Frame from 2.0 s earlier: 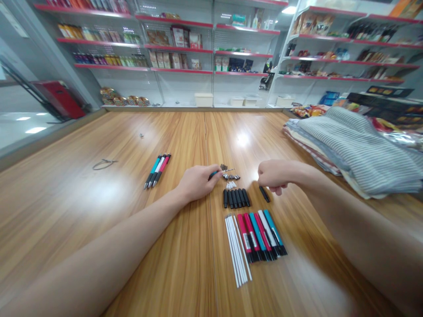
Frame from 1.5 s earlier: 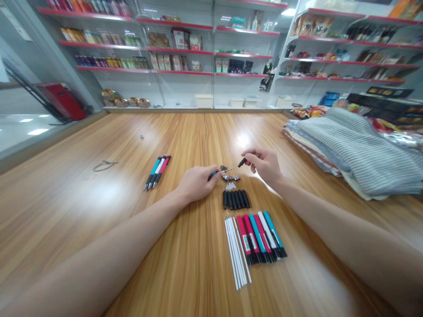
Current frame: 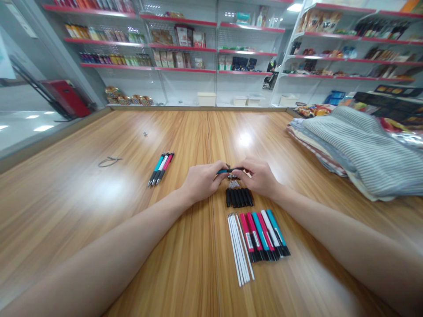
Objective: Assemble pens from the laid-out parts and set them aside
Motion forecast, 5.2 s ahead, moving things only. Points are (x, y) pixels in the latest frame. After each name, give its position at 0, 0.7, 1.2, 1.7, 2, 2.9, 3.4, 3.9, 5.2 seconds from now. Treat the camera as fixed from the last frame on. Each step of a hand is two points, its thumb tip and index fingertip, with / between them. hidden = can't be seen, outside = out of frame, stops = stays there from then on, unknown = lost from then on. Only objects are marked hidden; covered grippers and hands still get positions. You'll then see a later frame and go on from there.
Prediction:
black pen grip: (234, 170) (236, 174) (236, 173) (236, 175) (236, 174) (225, 163) (226, 164) (228, 164) (230, 167)
left hand: (227, 175)/(225, 172) (227, 177)/(225, 174) (228, 178)/(226, 175) (227, 178)/(226, 173) (227, 178)/(226, 174) (220, 169)/(215, 169) (224, 169)/(221, 170) (224, 169)/(221, 171) (228, 173)/(223, 173)
right hand: (235, 173)/(235, 174) (236, 177)/(238, 174) (237, 178)/(239, 176) (236, 178)/(239, 176) (237, 178)/(240, 177) (244, 171)/(243, 170) (249, 168)/(246, 168) (247, 165)/(242, 164) (237, 169)/(237, 167)

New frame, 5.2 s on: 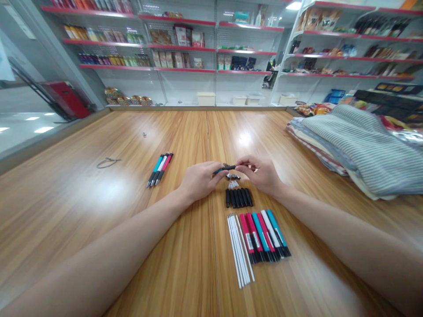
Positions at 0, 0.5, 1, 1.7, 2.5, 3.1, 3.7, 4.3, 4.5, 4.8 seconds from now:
teal pen barrel: (218, 170) (218, 174) (219, 170) (224, 166) (219, 158) (217, 158) (215, 158) (211, 158) stops
black pen grip: (230, 167) (231, 170) (234, 170) (236, 166) (242, 161) (239, 161) (237, 160) (233, 160) (233, 162) (235, 163)
silver pen tip: (237, 167) (238, 169) hidden hidden hidden (247, 162) (245, 161) (241, 161) (241, 163) (242, 165)
left hand: (227, 173)/(223, 173) (228, 175)/(225, 174) (225, 171)/(223, 174) (222, 166)/(220, 168) (210, 155)/(210, 158) (207, 150)/(209, 164) (211, 156)/(208, 150) (204, 146)/(202, 158) (206, 148)/(200, 159) (207, 149)/(201, 152)
right hand: (237, 169)/(237, 166) (239, 171)/(240, 173) (241, 171)/(246, 177) (244, 168)/(251, 176) (250, 163)/(253, 171) (249, 164)/(250, 169) (247, 164)/(246, 169) (244, 165)/(243, 167) (244, 166)/(243, 169) (243, 168)/(244, 171)

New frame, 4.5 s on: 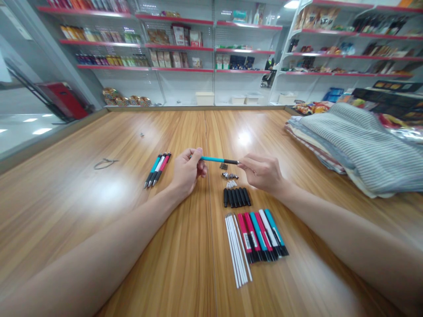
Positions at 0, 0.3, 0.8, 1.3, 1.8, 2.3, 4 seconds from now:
teal pen barrel: (209, 158) (209, 158) (208, 167) (208, 168) (206, 165) (198, 160) hidden
black pen grip: (231, 162) (232, 163) (212, 183) (210, 190) (209, 187) (200, 178) hidden
silver pen tip: (239, 163) (240, 165) (215, 193) (211, 201) (210, 197) (202, 188) hidden
left hand: (203, 148)/(198, 159) (204, 149)/(198, 152) (210, 152)/(204, 148) (215, 158)/(209, 151) (213, 154)/(209, 148) (206, 160)/(204, 152) unknown

